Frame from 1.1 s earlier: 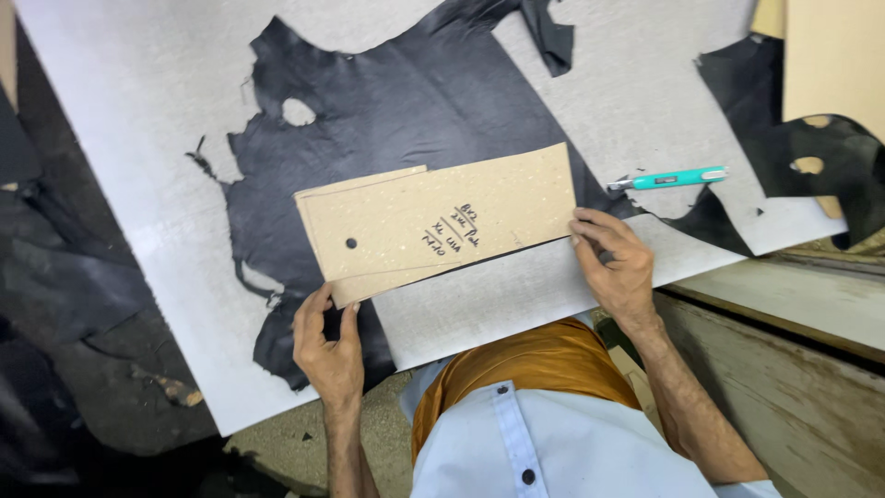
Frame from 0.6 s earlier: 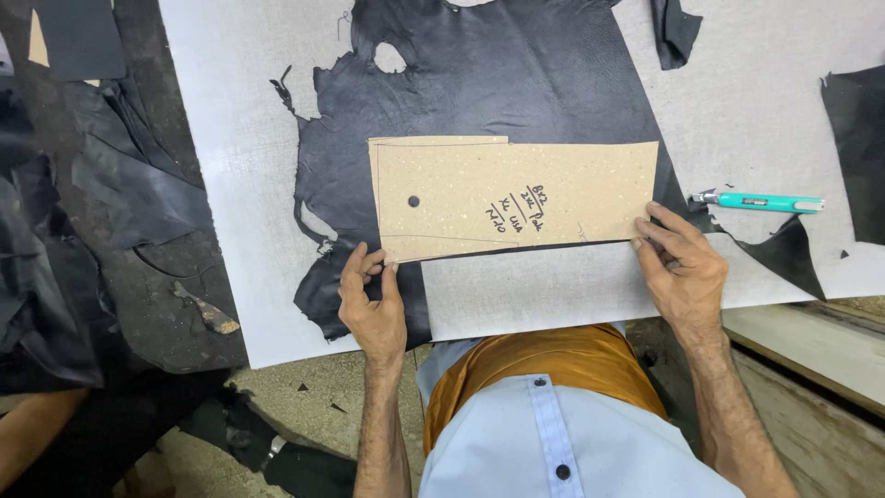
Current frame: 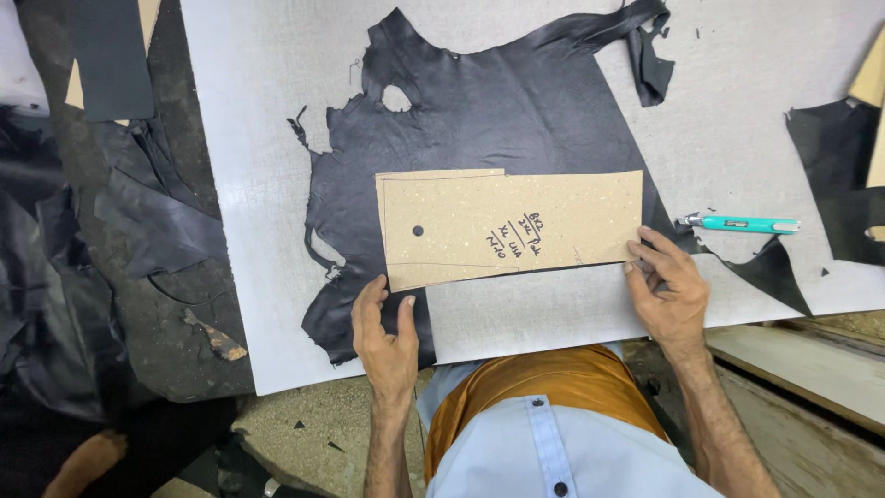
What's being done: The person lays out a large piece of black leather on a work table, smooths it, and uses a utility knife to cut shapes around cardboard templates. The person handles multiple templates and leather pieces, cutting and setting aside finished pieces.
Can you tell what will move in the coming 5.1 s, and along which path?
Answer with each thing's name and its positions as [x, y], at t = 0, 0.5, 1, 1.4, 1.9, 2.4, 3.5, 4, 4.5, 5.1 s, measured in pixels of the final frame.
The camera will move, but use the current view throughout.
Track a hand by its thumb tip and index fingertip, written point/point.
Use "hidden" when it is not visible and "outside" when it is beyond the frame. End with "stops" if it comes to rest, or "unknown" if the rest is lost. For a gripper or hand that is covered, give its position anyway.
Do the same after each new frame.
tapered rectangular cardboard template: [507, 225] [506, 226] [501, 218] [482, 175] [476, 168] [479, 174] [480, 182] stops
left hand: [408, 303]/[384, 280] [416, 297]/[388, 271] [396, 293]/[374, 268] [393, 280]/[366, 257] [394, 283]/[368, 259] [399, 284]/[373, 256] [415, 303]/[387, 280] [415, 298]/[406, 289] stops
right hand: [629, 268]/[632, 247] [624, 274]/[633, 248] [634, 254]/[641, 229] [610, 171]/[613, 152] [593, 157]/[602, 131] [591, 176]/[602, 151] [598, 176]/[603, 156] [595, 178]/[600, 157] [597, 177]/[602, 155] [596, 177]/[604, 149]

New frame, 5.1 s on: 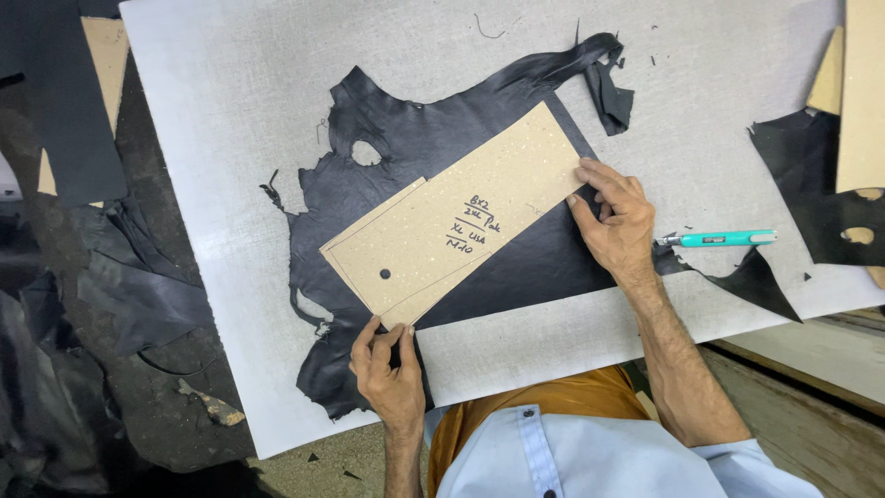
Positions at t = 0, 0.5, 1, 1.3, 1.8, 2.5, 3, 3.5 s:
tapered rectangular cardboard template: [454, 219] [479, 319] [624, 195] [767, 102] [736, 105] [737, 104] [727, 103] [742, 95]
left hand: [409, 334]/[401, 328] [382, 384]/[359, 373] [440, 358]/[423, 338] [519, 319]/[484, 276] [564, 208]/[520, 138] [594, 213]/[550, 140] [611, 279]/[577, 211] [473, 203]/[429, 152]
right hand: [573, 202]/[577, 174] [605, 316]/[601, 313] [757, 289]/[745, 277] [792, 234]/[782, 231] [751, 236]/[741, 238] [737, 231]/[720, 237] [734, 230]/[716, 239] [670, 73]/[682, 50]

